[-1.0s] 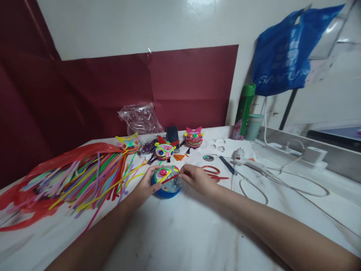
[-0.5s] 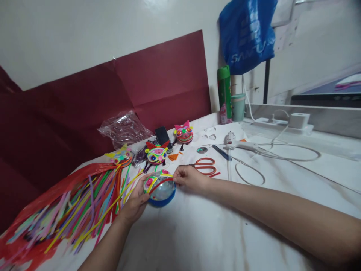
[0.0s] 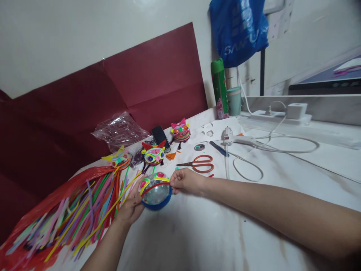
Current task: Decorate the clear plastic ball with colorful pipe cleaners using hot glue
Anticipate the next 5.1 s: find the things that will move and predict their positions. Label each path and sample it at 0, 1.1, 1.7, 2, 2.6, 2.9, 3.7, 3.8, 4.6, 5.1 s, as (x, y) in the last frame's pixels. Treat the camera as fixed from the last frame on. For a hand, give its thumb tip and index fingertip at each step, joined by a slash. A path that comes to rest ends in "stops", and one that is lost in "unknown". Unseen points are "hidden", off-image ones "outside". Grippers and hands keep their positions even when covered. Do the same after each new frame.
clear plastic ball with blue trim and eyes: (156, 191) (149, 189) (148, 193) (150, 192) (156, 191) (156, 191) (157, 191) (157, 191) (157, 193) (146, 189)
red pipe cleaner: (166, 184) (161, 186) (160, 190) (162, 189) (170, 186) (170, 184) (171, 181) (171, 181) (171, 181) (178, 177)
left hand: (141, 196)/(145, 176) (135, 192)/(143, 177) (133, 196)/(141, 185) (137, 197)/(147, 180) (141, 202)/(146, 177) (141, 201)/(146, 176) (143, 194)/(150, 179) (144, 194)/(149, 179) (143, 196)/(148, 179) (139, 190)/(139, 180)
right hand: (165, 186)/(171, 185) (165, 191)/(168, 190) (161, 190)/(167, 188) (164, 187)/(170, 186) (168, 186)/(173, 185) (168, 186)/(173, 187) (168, 186)/(174, 187) (168, 186)/(173, 187) (168, 190)/(174, 190) (173, 184)/(177, 186)

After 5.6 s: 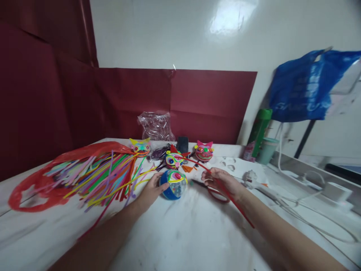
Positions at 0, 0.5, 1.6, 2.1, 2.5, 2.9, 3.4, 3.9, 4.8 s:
red pipe cleaner: (215, 179) (179, 200) (130, 174) (107, 175) (122, 168) (145, 173) stops
orange pipe cleaner: hidden hidden hidden hidden hidden hidden hidden (129, 160) (100, 141)
left hand: (168, 184)/(165, 175) (179, 184)/(180, 193) (74, 182)/(75, 187) (89, 181)/(92, 183) (110, 174)/(112, 177) (131, 181)/(130, 184) (132, 179)/(130, 177) (125, 166)/(125, 166) (90, 145)/(90, 142)
right hand: (210, 177)/(211, 178) (183, 210)/(188, 209) (172, 177)/(172, 173) (165, 201)/(164, 207) (151, 226)/(158, 236) (155, 223)/(154, 233) (156, 225)/(151, 234) stops

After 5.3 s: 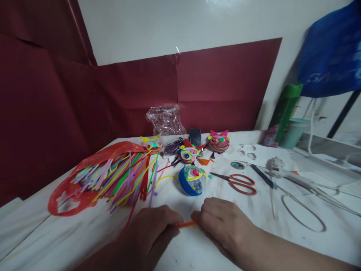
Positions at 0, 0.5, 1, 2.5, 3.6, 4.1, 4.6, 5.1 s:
clear plastic ball with blue trim and eyes: (193, 180) (193, 180) (190, 177) (190, 178) (188, 179) (189, 180) (185, 183) (181, 185)
orange pipe cleaner: (187, 224) (198, 207) (198, 185) (201, 178) (199, 180) (200, 179) (198, 185) (196, 186)
left hand: (172, 227)/(178, 234) (183, 202)/(179, 212) (191, 186)/(189, 162) (186, 179)/(185, 166) (181, 183)/(182, 166) (182, 185)/(182, 166) (177, 185)/(180, 167) (174, 183)/(177, 165)
right hand: (201, 221)/(195, 227) (207, 208)/(205, 217) (202, 184)/(201, 187) (206, 179)/(206, 182) (203, 180)/(204, 183) (204, 178)/(206, 181) (201, 181)/(204, 183) (202, 184)/(202, 185)

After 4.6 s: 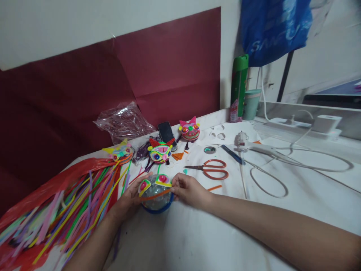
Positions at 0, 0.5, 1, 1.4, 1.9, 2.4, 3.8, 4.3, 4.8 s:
clear plastic ball with blue trim and eyes: (156, 193) (152, 197) (152, 197) (152, 198) (153, 196) (154, 196) (152, 202) (130, 220) (130, 220)
orange pipe cleaner: (168, 192) (166, 195) (166, 193) (167, 197) (170, 189) (170, 188) (177, 183) (164, 197) (172, 202)
left hand: (144, 201)/(148, 176) (140, 201)/(145, 174) (140, 200)/(146, 175) (140, 209)/(148, 179) (142, 201)/(151, 178) (142, 198)/(151, 179) (155, 198)/(147, 179) (160, 204)/(159, 196) (157, 222)/(159, 221)
right hand: (167, 190)/(174, 188) (166, 194)/(171, 192) (168, 192)/(173, 194) (168, 194)/(174, 192) (171, 189)/(177, 189) (170, 188)/(177, 189) (178, 186)/(178, 184) unknown

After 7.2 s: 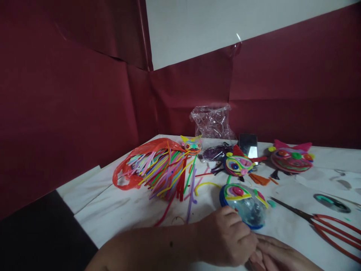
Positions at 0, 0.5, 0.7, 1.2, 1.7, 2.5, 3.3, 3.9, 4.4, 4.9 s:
left hand: (257, 245)/(246, 244) (258, 246)/(246, 243) (255, 242)/(245, 242) (255, 242)/(246, 240) (251, 240)/(257, 248) (250, 241)/(255, 249) (229, 202)/(228, 210) (241, 229)/(245, 241) (225, 220)/(230, 233) (220, 196)/(217, 207)

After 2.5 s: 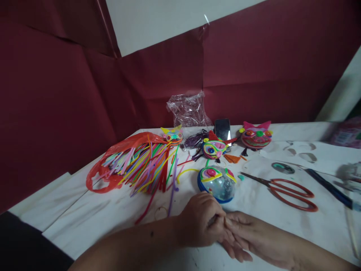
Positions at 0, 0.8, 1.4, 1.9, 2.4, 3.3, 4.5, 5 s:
clear plastic ball with blue trim and eyes: (217, 184) (217, 184) (217, 184) (217, 184) (217, 184) (211, 182) stops
left hand: (220, 217)/(224, 223) (202, 186)/(202, 194) (214, 208)/(218, 217) (202, 203)/(205, 213) (196, 182)/(194, 193) (208, 197)/(196, 165) stops
right hand: (221, 218)/(224, 243) (225, 206)/(224, 218) (222, 210)/(222, 215) (219, 217)/(207, 211) (229, 198)/(223, 198) (226, 198)/(229, 171) (231, 200)/(224, 180) (225, 199)/(224, 176)

